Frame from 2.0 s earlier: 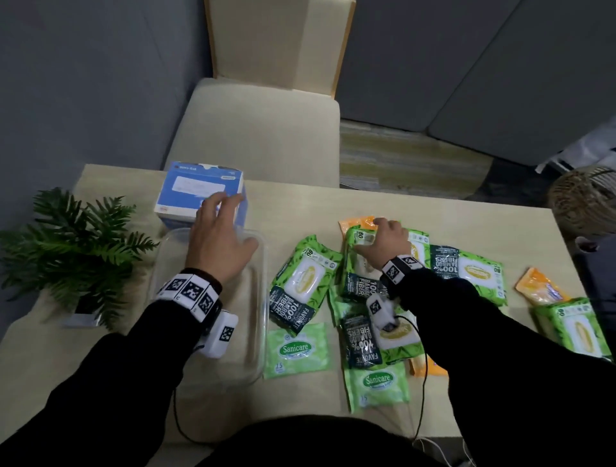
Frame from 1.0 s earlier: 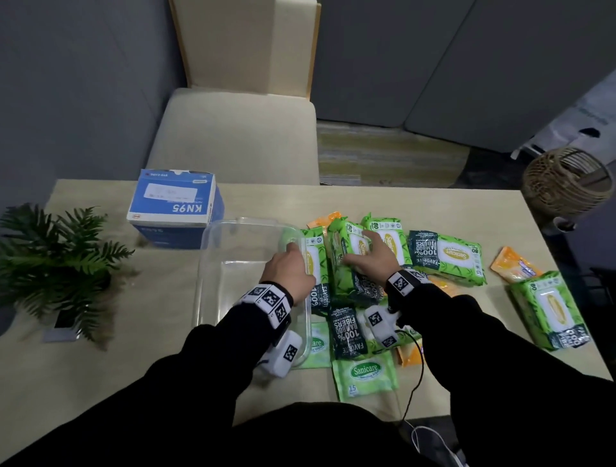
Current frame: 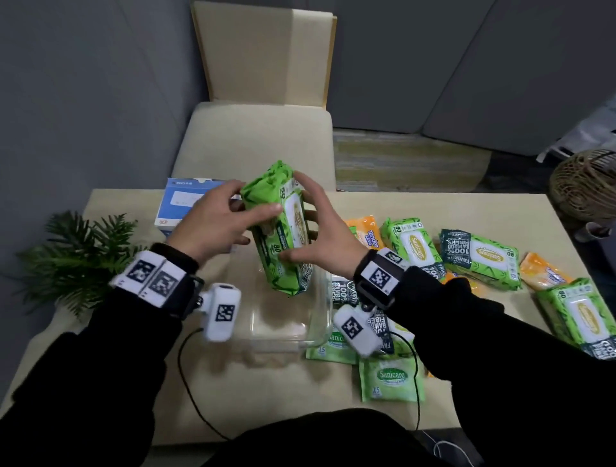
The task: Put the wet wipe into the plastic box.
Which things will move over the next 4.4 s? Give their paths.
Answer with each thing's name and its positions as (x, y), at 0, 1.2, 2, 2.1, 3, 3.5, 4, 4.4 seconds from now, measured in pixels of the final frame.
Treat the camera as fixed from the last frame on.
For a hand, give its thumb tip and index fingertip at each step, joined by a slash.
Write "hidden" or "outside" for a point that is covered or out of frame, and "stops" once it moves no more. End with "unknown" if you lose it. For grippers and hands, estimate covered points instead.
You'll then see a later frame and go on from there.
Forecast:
large green wet wipe pack: (279, 228) (258, 206) (267, 230) (269, 240) (268, 242) (272, 241) (280, 244) (277, 240)
left hand: (283, 205)/(264, 184) (244, 199)/(239, 184) (277, 248)/(261, 190) (274, 251)/(266, 206) (255, 250)/(255, 204) (260, 247)/(257, 211) (270, 250)/(272, 219) (262, 241)/(270, 215)
right hand: (283, 254)/(298, 180) (293, 258)/(294, 213) (271, 239)/(244, 176) (275, 247)/(250, 189) (286, 245)/(280, 222) (300, 232)/(304, 208) (396, 262)/(434, 242) (398, 248)/(426, 241)

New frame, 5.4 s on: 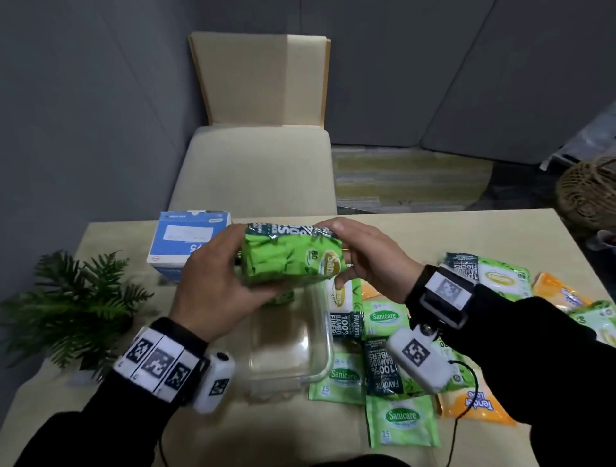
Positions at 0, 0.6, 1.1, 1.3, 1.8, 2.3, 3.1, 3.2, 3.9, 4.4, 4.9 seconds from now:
large green wet wipe pack: (292, 253) (265, 299) (275, 302) (265, 290) stops
large green wet wipe pack: (404, 368) (404, 368) (404, 368) (404, 368) (411, 363) (457, 324) (262, 313) (270, 322) (274, 328) (253, 350) (253, 350)
left hand: (290, 284)/(269, 235) (255, 299)/(252, 272) (281, 292)/(276, 262) (357, 309)/(356, 290) (404, 376)/(391, 324) (441, 335)/(438, 276) (251, 341)/(253, 295) (259, 345)/(260, 305) (264, 347)/(269, 311) (407, 321)/(402, 303) (455, 313)/(457, 255)
right hand: (327, 227)/(311, 234) (278, 301)/(283, 272) (343, 280)/(344, 275) (384, 322)/(388, 303) (428, 400)/(398, 328) (461, 342)/(419, 301) (284, 329)/(286, 303) (280, 339)/(287, 303) (354, 291)/(355, 286) (466, 302)/(473, 252) (493, 303)/(465, 248)

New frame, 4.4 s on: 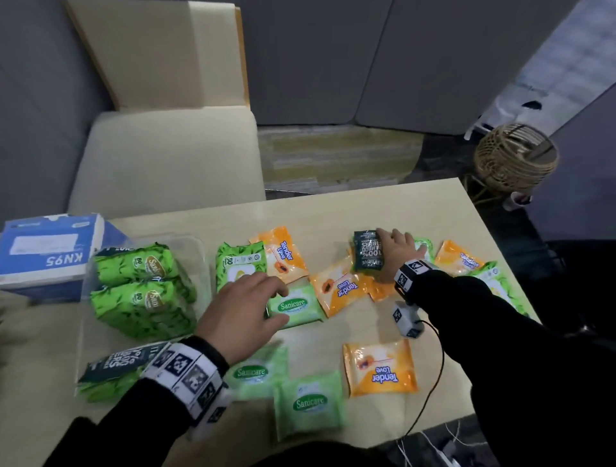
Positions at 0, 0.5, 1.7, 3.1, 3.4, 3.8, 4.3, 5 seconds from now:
clear plastic box: (144, 318) (144, 318) (144, 318) (144, 318) (144, 318) (129, 334) (143, 325) (143, 325)
large green wet wipe pack: (123, 369) (123, 369) (137, 369) (161, 369) stops
large green wet wipe pack: (387, 252) (373, 263) (98, 315) (160, 328) (172, 328) (170, 335) (192, 325) (183, 322)
left hand: (287, 315)/(284, 295) (341, 298)/(341, 238) (29, 359)/(48, 296) (83, 363)/(90, 327) (84, 380)/(89, 316) (88, 365)/(74, 308) (110, 342)/(100, 317) (114, 350)/(71, 300)
right hand: (372, 280)/(377, 230) (385, 281)/(361, 228) (133, 399)/(155, 362) (114, 328)/(153, 319) (139, 282)/(163, 299) (120, 288)/(132, 305) (144, 278)/(158, 283) (113, 283)/(160, 284)

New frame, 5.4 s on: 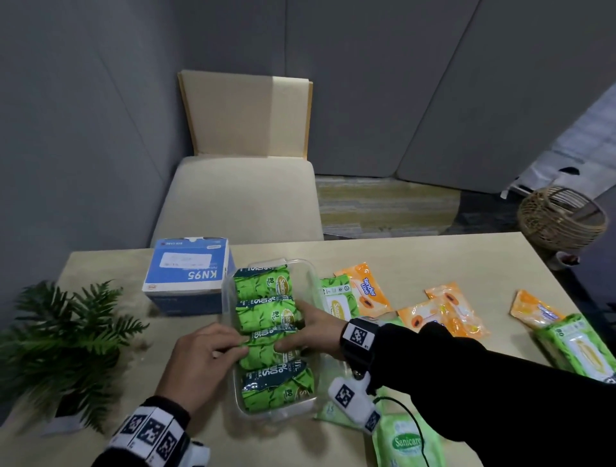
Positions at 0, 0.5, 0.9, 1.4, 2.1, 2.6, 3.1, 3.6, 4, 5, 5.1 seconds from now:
clear plastic box: (274, 339) (281, 343) (278, 342) (280, 344) (306, 336) (338, 322) (332, 308) (339, 303) stops
large green wet wipe pack: (269, 349) (330, 285) stops
large green wet wipe pack: (579, 350) (579, 350) (579, 350) (579, 350) (579, 350) (579, 350) (580, 345) (564, 335) (473, 292) (365, 323) (369, 322)
large green wet wipe pack: (338, 303) (338, 303) (338, 303) (344, 318) (385, 328) (406, 352) stops
left hand: (251, 352)/(249, 350) (229, 284)/(236, 282) (252, 311)/(238, 282) (226, 321)/(236, 323) (278, 282)/(286, 283) (336, 252)/(342, 230) (378, 323)/(395, 310) (383, 362)/(404, 341) (464, 290)/(416, 247) (346, 354)/(335, 322) (346, 354)/(342, 337)
right hand: (276, 347)/(290, 304) (263, 252)/(273, 271) (290, 260)/(286, 286) (335, 304)/(332, 292) (390, 337)/(381, 310) (444, 324)/(440, 313) (549, 343)/(583, 320) (547, 361)/(572, 326) (471, 331)/(448, 261) (387, 334)/(369, 294) (387, 333)/(370, 295)

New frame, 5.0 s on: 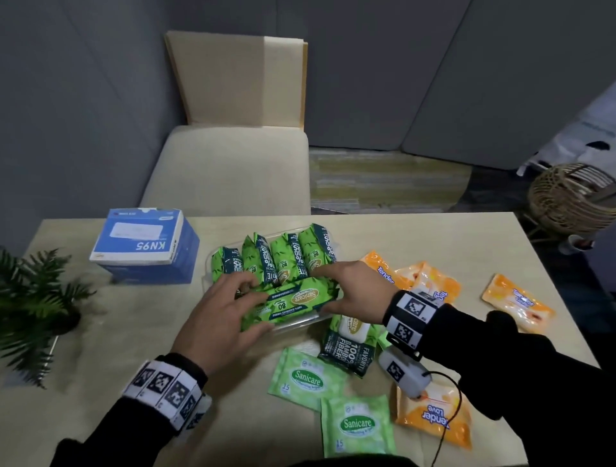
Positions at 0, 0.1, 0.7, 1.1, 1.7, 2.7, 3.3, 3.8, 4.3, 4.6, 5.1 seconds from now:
left hand: (271, 330)/(268, 298) (272, 330)/(274, 313) (307, 320)/(295, 316) (298, 343)/(280, 320) (275, 337)/(271, 323) (278, 324)/(264, 310) (273, 325)/(255, 312) (337, 338)/(329, 326) (344, 359)/(341, 349) (315, 385)/(323, 368) (314, 388)/(319, 364)
right hand: (320, 313)/(311, 271) (320, 311)/(311, 272) (318, 311)/(318, 309) (299, 314)/(325, 319) (314, 316)/(328, 313) (313, 322)/(321, 316) (326, 315)/(321, 310) (382, 282)/(373, 278) (431, 338)/(431, 334) (431, 383)/(440, 371) (431, 370)/(441, 358)

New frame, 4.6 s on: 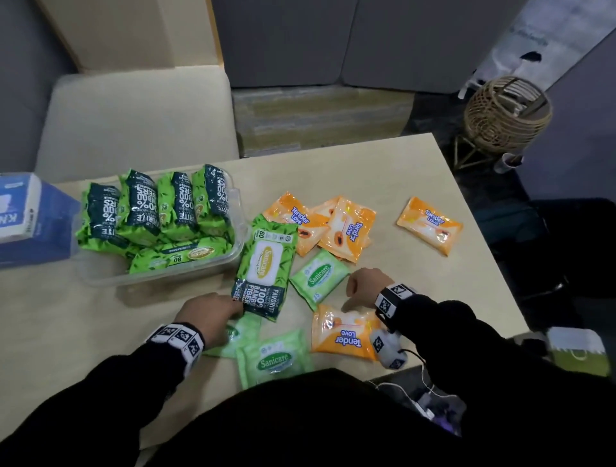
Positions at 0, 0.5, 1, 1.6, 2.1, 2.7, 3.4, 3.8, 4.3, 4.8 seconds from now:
small light green Sanicare pack: (236, 335) (232, 324) (265, 278) (339, 253) (356, 256) (346, 257) (341, 253) (349, 265) (375, 274) (339, 246)
small light green Sanicare pack: (274, 360) (274, 360) (274, 360) (279, 361) (305, 319) (298, 253) (304, 239) (355, 254) (382, 265) (343, 237)
small light green Sanicare pack: (320, 276) (320, 276) (320, 276) (320, 276) (320, 276) (320, 276) (320, 276) (320, 276) (331, 271) (325, 235)
left hand: (227, 333)/(237, 315) (224, 336)/(231, 313) (264, 279)/(268, 271) (282, 346)/(283, 329) (309, 317)/(289, 309) (285, 246)/(274, 239) (294, 214)/(297, 217) (330, 219)/(317, 220) (326, 282)/(316, 262) (328, 232)/(314, 215)
right hand: (343, 310)/(353, 298) (343, 298)/(351, 285) (308, 255)/(308, 252) (359, 253)/(356, 245) (377, 258)/(373, 251) (366, 265)/(357, 250) (364, 241)/(353, 240) (365, 254)/(360, 245) (393, 267)/(387, 258) (348, 231)/(341, 223)

